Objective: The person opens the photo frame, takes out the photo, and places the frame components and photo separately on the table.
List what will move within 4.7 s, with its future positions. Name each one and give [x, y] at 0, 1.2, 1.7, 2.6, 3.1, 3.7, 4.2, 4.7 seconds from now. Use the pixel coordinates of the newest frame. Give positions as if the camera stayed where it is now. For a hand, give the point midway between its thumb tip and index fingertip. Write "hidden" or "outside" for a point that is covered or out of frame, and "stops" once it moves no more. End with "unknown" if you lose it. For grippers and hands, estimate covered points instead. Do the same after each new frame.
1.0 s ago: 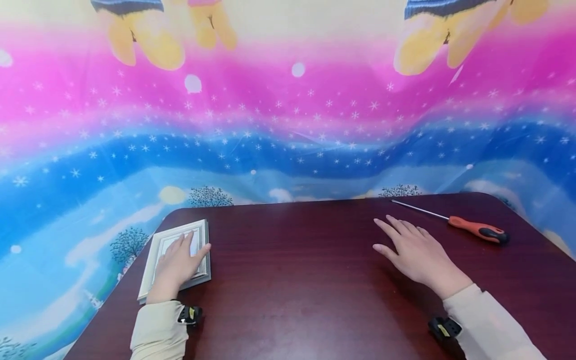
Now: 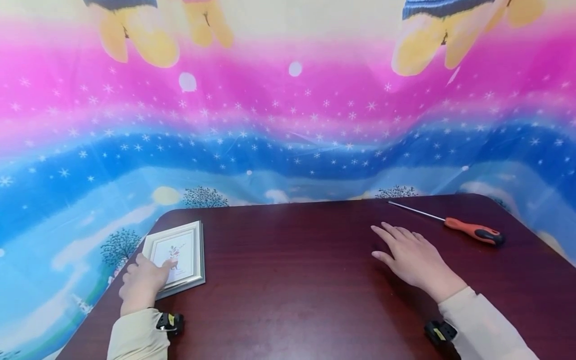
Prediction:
white photo frame: [174, 259] hidden [218, 247] [250, 242] [263, 242] [277, 241] [291, 240] [304, 238]

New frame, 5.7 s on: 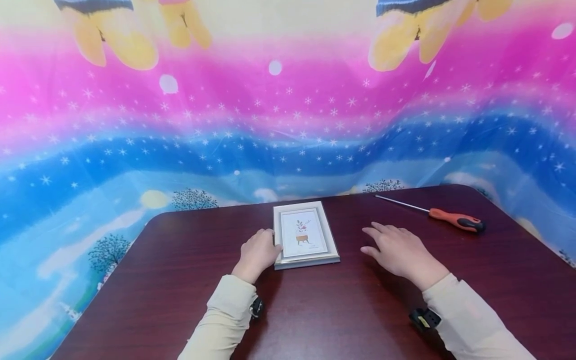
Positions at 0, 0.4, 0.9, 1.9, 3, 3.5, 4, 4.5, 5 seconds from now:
white photo frame: [303, 233] [303, 233] [302, 233] [299, 224] [301, 216] [302, 214] [304, 211] [309, 210] [318, 212]
left hand: [280, 241] [278, 244] [279, 241] [274, 218] [285, 195] [293, 192] [299, 194] [305, 200] [320, 214]

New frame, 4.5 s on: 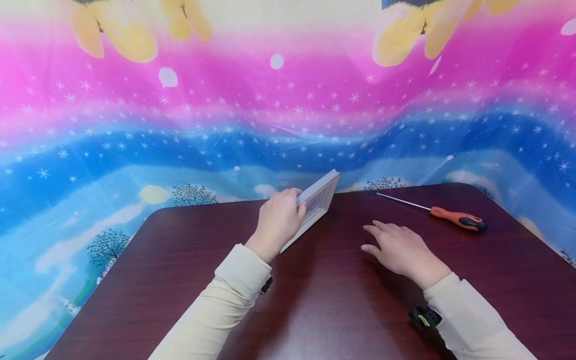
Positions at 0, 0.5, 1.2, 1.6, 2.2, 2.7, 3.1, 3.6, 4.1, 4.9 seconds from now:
white photo frame: [310, 207] [319, 209] [322, 227] [322, 233] [320, 238] [319, 239] [319, 238] [317, 233] stops
left hand: [306, 197] [321, 211] [335, 245] [333, 254] [324, 264] [322, 265] [318, 262] [313, 255] [308, 250] [310, 244]
right hand: [367, 239] [371, 240] [376, 243] stops

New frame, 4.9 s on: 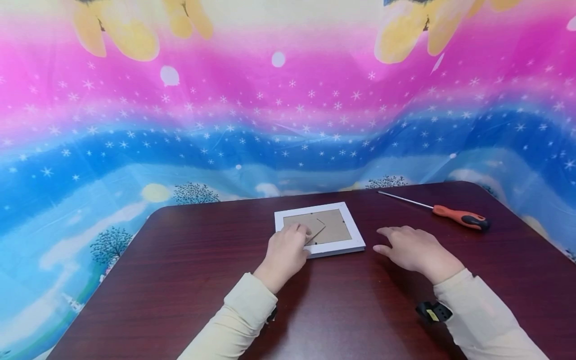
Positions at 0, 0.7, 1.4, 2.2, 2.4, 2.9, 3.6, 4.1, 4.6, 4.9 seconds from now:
left hand: [311, 243] [295, 233] [279, 234] [279, 235] unknown
right hand: [380, 242] [379, 241] [377, 229] [440, 209] [449, 205] [454, 207] [454, 216] [462, 217] [462, 207] [455, 204]

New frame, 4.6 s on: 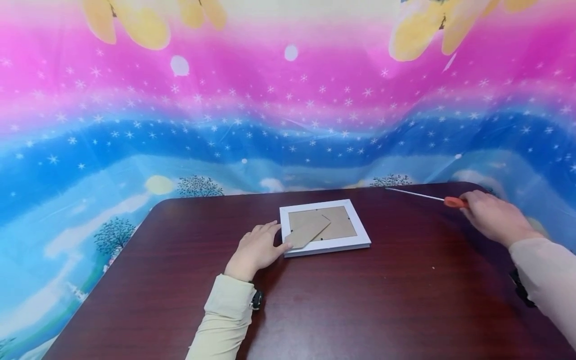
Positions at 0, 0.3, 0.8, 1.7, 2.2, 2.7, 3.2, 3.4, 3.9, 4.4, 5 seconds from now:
orange and black screwdriver: [454, 202] [448, 201] [429, 207] [382, 215] [366, 212] [359, 206] [356, 202] [356, 203] [356, 203] [355, 202] [344, 194]
right hand: [467, 207] [461, 204] [440, 211] [391, 216] [376, 211] [370, 205] [367, 201] [363, 203] [358, 208] [356, 206] [351, 197]

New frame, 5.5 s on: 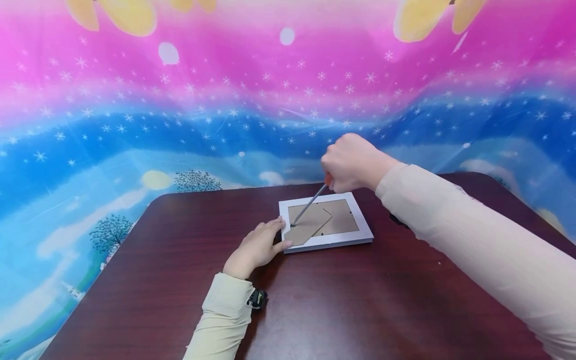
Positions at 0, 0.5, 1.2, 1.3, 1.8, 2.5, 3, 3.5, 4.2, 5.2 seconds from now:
orange and black screwdriver: [328, 181] [327, 180] [334, 184] [328, 185] [303, 190] [289, 191] [295, 189] [324, 179] [354, 197] [362, 214]
right hand: [338, 180] [336, 180] [343, 185] [339, 182] [314, 176] [289, 179] [301, 177] [332, 179] [357, 204] [362, 217]

